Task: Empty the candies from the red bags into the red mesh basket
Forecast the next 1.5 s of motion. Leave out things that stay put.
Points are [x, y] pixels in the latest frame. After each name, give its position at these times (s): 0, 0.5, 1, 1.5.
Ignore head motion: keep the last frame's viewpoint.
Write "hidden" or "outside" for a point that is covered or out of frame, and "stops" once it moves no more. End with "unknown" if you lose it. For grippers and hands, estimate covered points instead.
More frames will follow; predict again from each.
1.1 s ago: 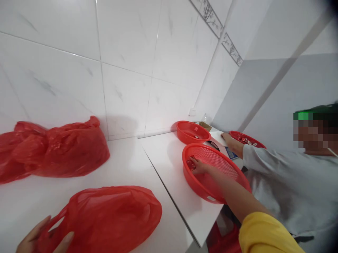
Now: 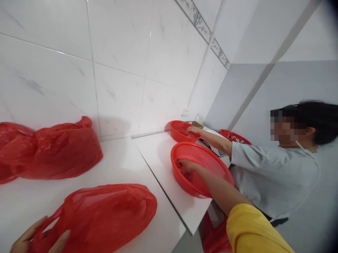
handful of wrapped candies: hidden [195, 161] [183, 163] [114, 221]

